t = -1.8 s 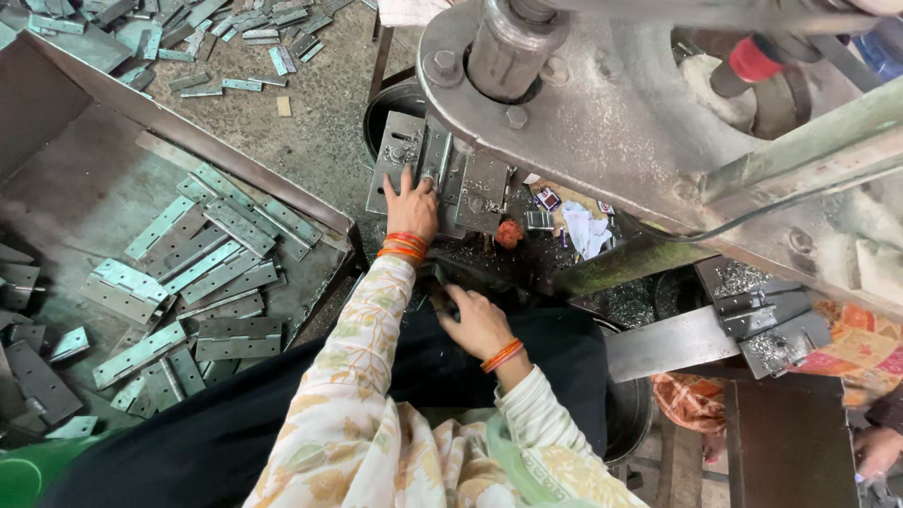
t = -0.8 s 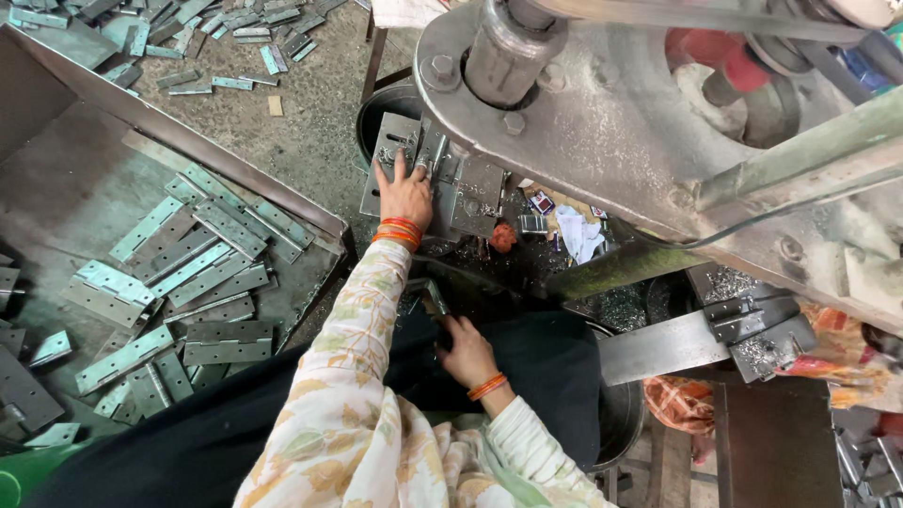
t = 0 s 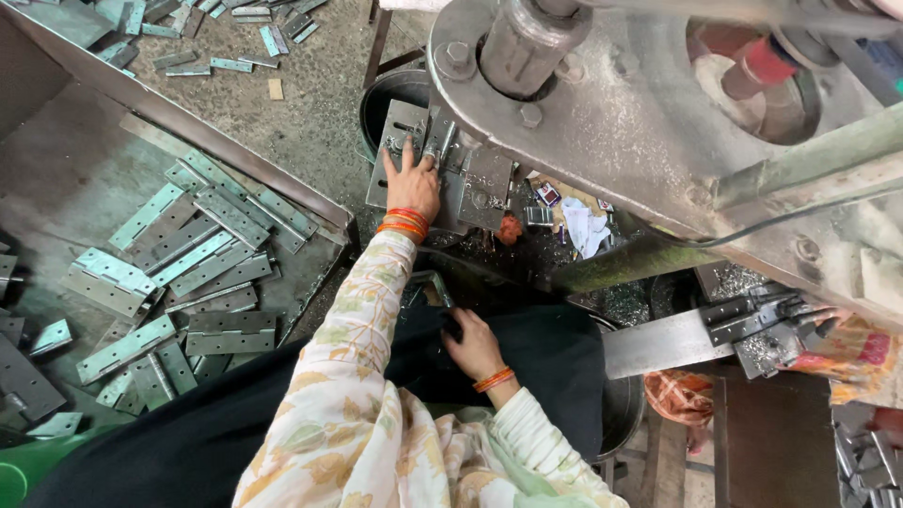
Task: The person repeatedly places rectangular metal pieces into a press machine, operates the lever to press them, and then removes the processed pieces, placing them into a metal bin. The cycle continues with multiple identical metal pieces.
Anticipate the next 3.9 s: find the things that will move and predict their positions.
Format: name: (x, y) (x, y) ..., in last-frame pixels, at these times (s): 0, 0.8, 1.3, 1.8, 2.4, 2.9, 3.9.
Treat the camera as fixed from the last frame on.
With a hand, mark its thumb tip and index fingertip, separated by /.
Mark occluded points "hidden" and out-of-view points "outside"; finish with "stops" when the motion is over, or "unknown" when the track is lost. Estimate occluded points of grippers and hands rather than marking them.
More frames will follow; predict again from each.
steel hinge: (443, 147) (443, 148) (437, 188) (435, 215) (461, 206) (437, 195) (440, 180)
press lever with black grip: (450, 316) (443, 320) (442, 289) (445, 289) (463, 312) (445, 283) (448, 318)
left hand: (435, 176)/(434, 165) (435, 175)/(434, 162) (421, 235)/(416, 218) (415, 231)/(413, 219) (407, 190)/(398, 163) (426, 235)/(420, 216) (432, 222)/(428, 206)
right hand: (441, 332)/(446, 309) (437, 344)/(437, 318) (434, 321)/(442, 294) (438, 304)/(448, 275) (491, 225)/(499, 218) (441, 299)/(446, 270) (440, 344)/(443, 313)

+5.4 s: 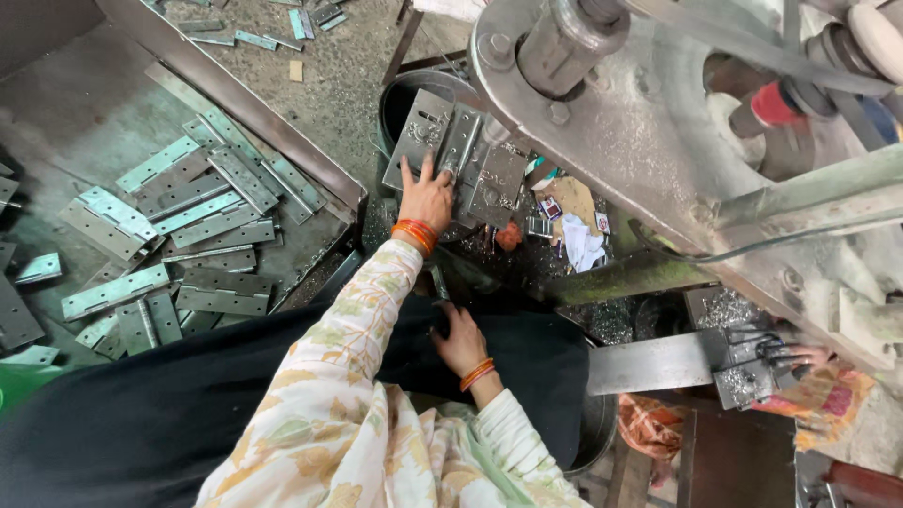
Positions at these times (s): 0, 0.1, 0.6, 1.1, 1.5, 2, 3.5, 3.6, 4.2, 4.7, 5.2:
steel hinge: (188, 199) (188, 199) (188, 199) (188, 199) (188, 199) (180, 193) (238, 236) (245, 234) (449, 188) (455, 161) (448, 179)
press lever with black grip: (443, 306) (446, 295) (440, 313) (456, 288) (456, 289) (459, 292) (446, 286) (445, 283) (442, 284) (436, 303) (435, 284)
left hand: (452, 190)/(451, 179) (452, 186)/(449, 174) (458, 173)/(451, 165) (384, 185)/(378, 156) (252, 229)/(237, 208) (237, 213)/(218, 187) (237, 234)/(213, 226) (242, 227)/(218, 220) (426, 249)/(440, 216) (430, 210)/(444, 195) (417, 210)/(417, 196)
right hand: (432, 328)/(438, 300) (438, 320)/(446, 290) (431, 335)/(435, 308) (450, 303)/(455, 277) (449, 301)/(456, 275) (451, 312)/(457, 276) (433, 315)/(441, 283) (432, 316)/(440, 285) (430, 322)/(441, 289) (424, 333)/(432, 303) (419, 321)/(431, 295)

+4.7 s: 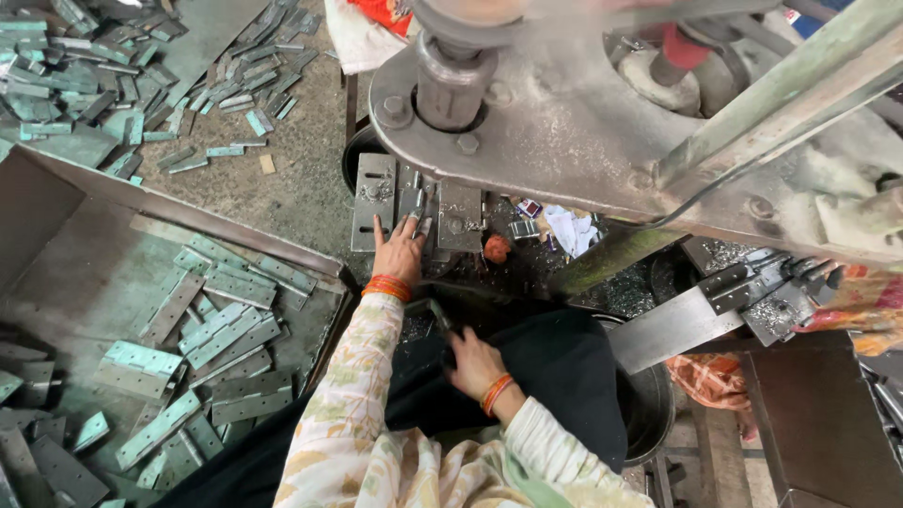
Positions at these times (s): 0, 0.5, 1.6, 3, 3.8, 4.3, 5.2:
steel hinge: (416, 202) (414, 221) (414, 204) (418, 191) (416, 208) (415, 241) (418, 241)
press lever with black grip: (449, 336) (441, 319) (451, 344) (451, 321) (443, 314) (444, 314) (461, 331)
left hand: (414, 251)/(423, 233) (402, 256)/(398, 242) (414, 241)/(408, 233) (418, 209)/(416, 200) (415, 250)/(406, 236) (407, 271)/(405, 259) (415, 277)/(407, 246)
right hand: (447, 368)/(446, 336) (437, 359)/(441, 330) (451, 369)/(450, 340) (452, 349)/(451, 320) (442, 345)/(445, 318) (440, 339)/(444, 309) (439, 278)/(432, 261)

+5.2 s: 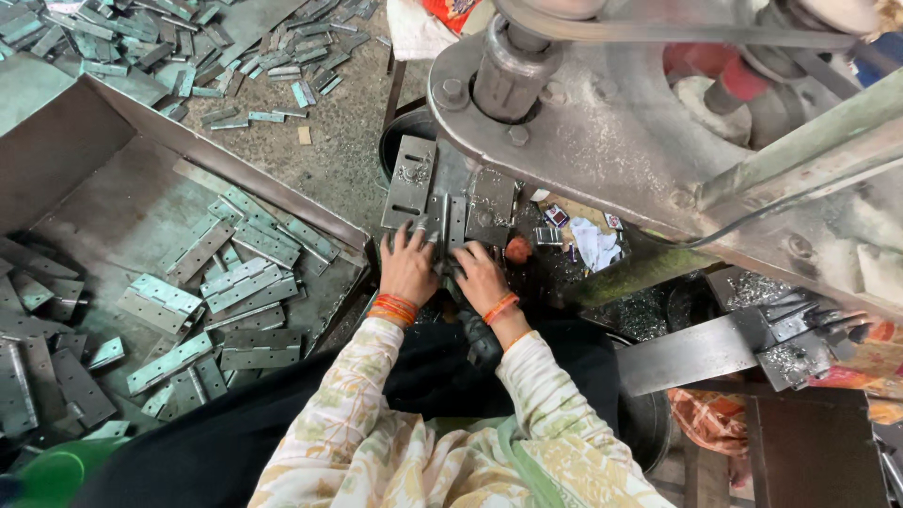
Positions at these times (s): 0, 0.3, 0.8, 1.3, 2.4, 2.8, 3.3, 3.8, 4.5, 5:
steel hinge: (446, 229) (447, 222) (449, 206) (449, 209) (449, 207) (449, 206) (450, 202) (450, 205) (449, 204) (450, 190)
press lever with black grip: (471, 325) (462, 295) (461, 326) (460, 323) (465, 316) (464, 331) (466, 332) (465, 316) (464, 336) (466, 314)
left hand: (435, 264)/(432, 233) (444, 265)/(436, 246) (442, 245)/(441, 225) (438, 246)/(441, 227) (445, 246)/(446, 234) (444, 247)/(447, 232) (446, 243)/(446, 229) (443, 244)/(443, 234) (445, 234)/(445, 221) (446, 216)/(443, 212)
right hand: (458, 270)/(455, 251) (459, 304)/(460, 278) (457, 350)/(461, 323) (455, 349)/(460, 320) (460, 339)/(461, 312) (458, 353)/(459, 328) (459, 348)/(464, 325) (460, 337)/(463, 317) (456, 358)/(458, 336) (460, 338)/(464, 314)

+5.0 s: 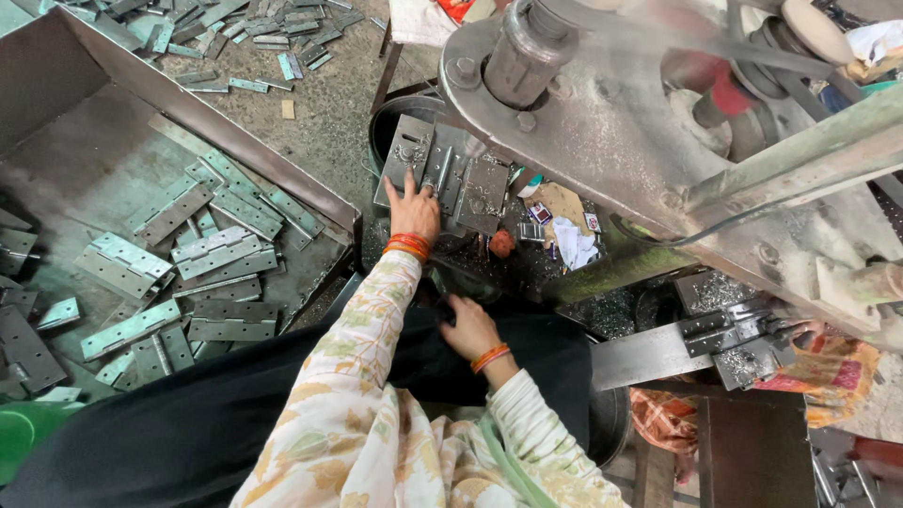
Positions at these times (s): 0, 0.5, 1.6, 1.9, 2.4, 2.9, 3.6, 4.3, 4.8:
steel hinge: (444, 175) (448, 169) (451, 155) (450, 148) (449, 148) hidden hidden hidden hidden
press lever with black grip: (446, 302) (447, 305) (441, 323) (445, 309) (443, 281) (441, 261) (442, 244) (455, 239) (464, 238)
left hand: (435, 202)/(432, 198) (439, 198)/(437, 191) (441, 186)/(439, 178) (434, 193)/(433, 181) (321, 249)/(320, 218) (129, 322)/(85, 274) (143, 416)/(114, 383) (238, 425)/(227, 404) (231, 439)/(216, 416)
right hand: (439, 325)/(444, 301) (440, 326)/(445, 301) (434, 351)/(435, 322) (437, 333)/(444, 304) (441, 303)/(448, 271) (442, 281)/(444, 261) (444, 252)/(444, 229) (455, 245)/(455, 221) (475, 261)/(448, 224)

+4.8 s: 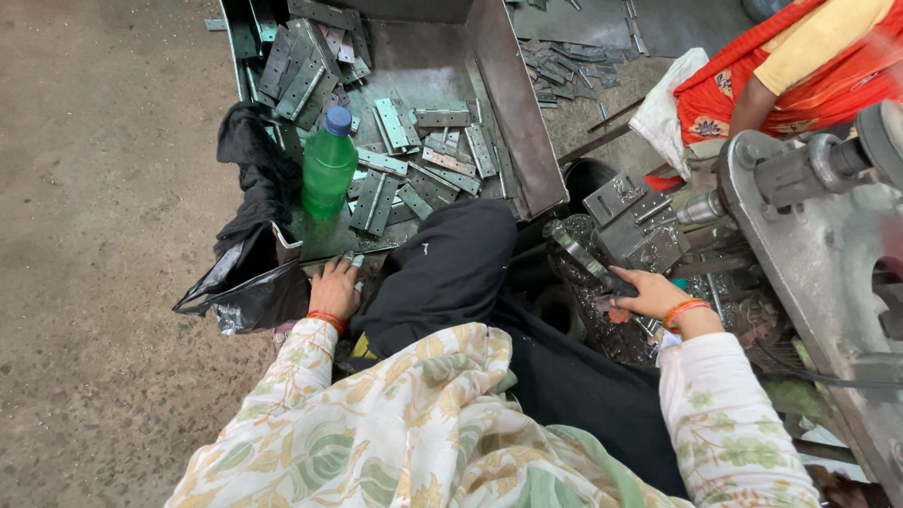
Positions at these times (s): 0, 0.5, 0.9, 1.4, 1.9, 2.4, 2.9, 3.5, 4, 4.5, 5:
steel hinge: (374, 202) (374, 202) (374, 202) (379, 212) (374, 217) (360, 213) (352, 204) (464, 208) (626, 233) (626, 234) (640, 228)
press lever with black grip: (617, 282) (613, 280) (605, 282) (601, 294) (594, 291) (587, 281) (581, 266) (583, 271) (583, 289) (571, 308) (553, 333)
left hand: (354, 284)/(358, 262) (357, 268)/(362, 245) (383, 240)/(382, 208) (373, 241)/(366, 208) (366, 229)/(341, 187) (352, 212)/(326, 178) (339, 206)/(317, 169) (444, 209)/(438, 165) (595, 233)/(605, 195) (583, 273)/(584, 257) (598, 263)/(594, 257)
right hand: (613, 303)/(610, 264) (623, 297)/(614, 271) (610, 301)/(613, 275) (598, 310)/(611, 290) (583, 305)/(596, 289) (578, 286)/(586, 283) (575, 279)/(580, 281) (577, 274)/(584, 275) (569, 301)/(582, 293) (560, 317)/(578, 303) (536, 337)/(559, 322)

